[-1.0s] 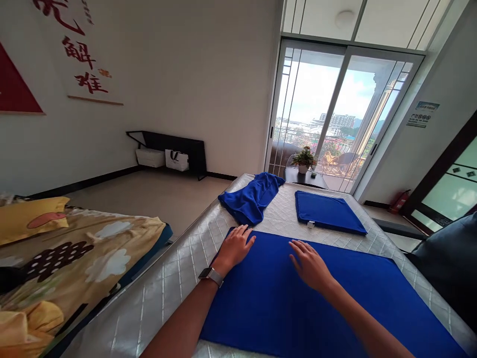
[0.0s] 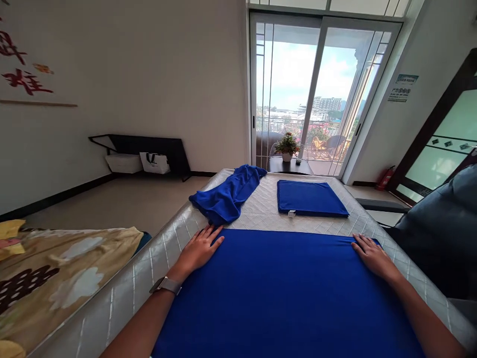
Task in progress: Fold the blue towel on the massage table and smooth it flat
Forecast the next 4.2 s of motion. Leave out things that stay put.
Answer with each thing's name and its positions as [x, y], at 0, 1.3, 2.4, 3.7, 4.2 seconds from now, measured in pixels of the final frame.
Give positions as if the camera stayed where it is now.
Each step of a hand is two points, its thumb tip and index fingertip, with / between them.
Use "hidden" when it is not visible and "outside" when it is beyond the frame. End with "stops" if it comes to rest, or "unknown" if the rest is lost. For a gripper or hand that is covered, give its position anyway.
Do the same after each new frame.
right hand: [354, 246]/[353, 236] [347, 250]/[346, 237] [267, 250]/[268, 234] [362, 249]/[366, 239] [363, 249]/[367, 239]

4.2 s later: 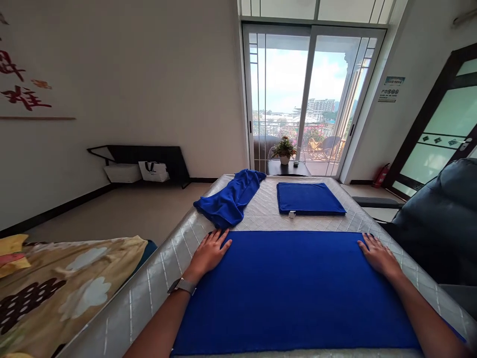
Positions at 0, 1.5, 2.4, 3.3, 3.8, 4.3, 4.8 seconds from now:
right hand: [360, 243]/[363, 233] [315, 243]/[320, 231] [353, 242]/[356, 232] [222, 309]/[236, 272] [299, 289]/[305, 264] [377, 281]/[384, 265] [351, 271]/[354, 253]

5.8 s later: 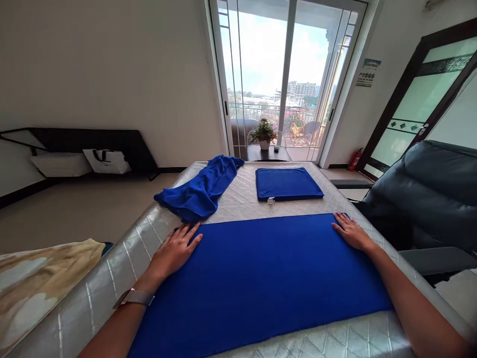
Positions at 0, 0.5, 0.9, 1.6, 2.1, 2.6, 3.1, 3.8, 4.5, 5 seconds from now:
left hand: [199, 237]/[199, 223] [197, 237]/[196, 224] [194, 235]/[186, 226] unknown
right hand: [332, 225]/[332, 214] [336, 223]/[335, 213] [337, 224]/[336, 214] [299, 225]/[302, 213] [176, 256]/[190, 236] [182, 255]/[193, 234] unknown

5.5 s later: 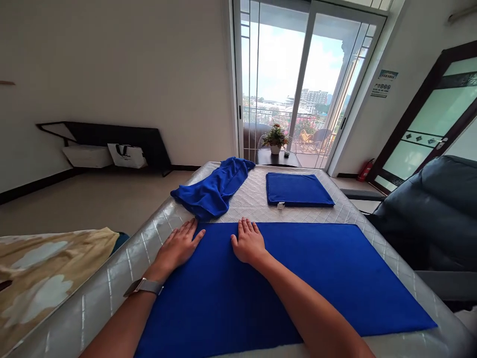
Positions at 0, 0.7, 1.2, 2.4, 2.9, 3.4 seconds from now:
right hand: [232, 234]/[240, 220] [256, 231]/[261, 217] [256, 229]/[262, 216] [292, 227]/[296, 216] [295, 226]/[299, 215] [309, 227]/[311, 216]

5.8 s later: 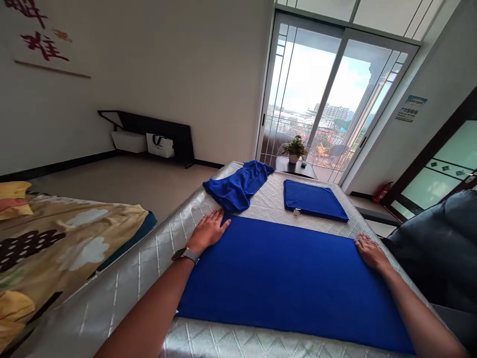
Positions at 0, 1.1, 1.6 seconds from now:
right hand: [357, 242]/[359, 234] [210, 259]/[225, 239] [228, 257]/[241, 240]

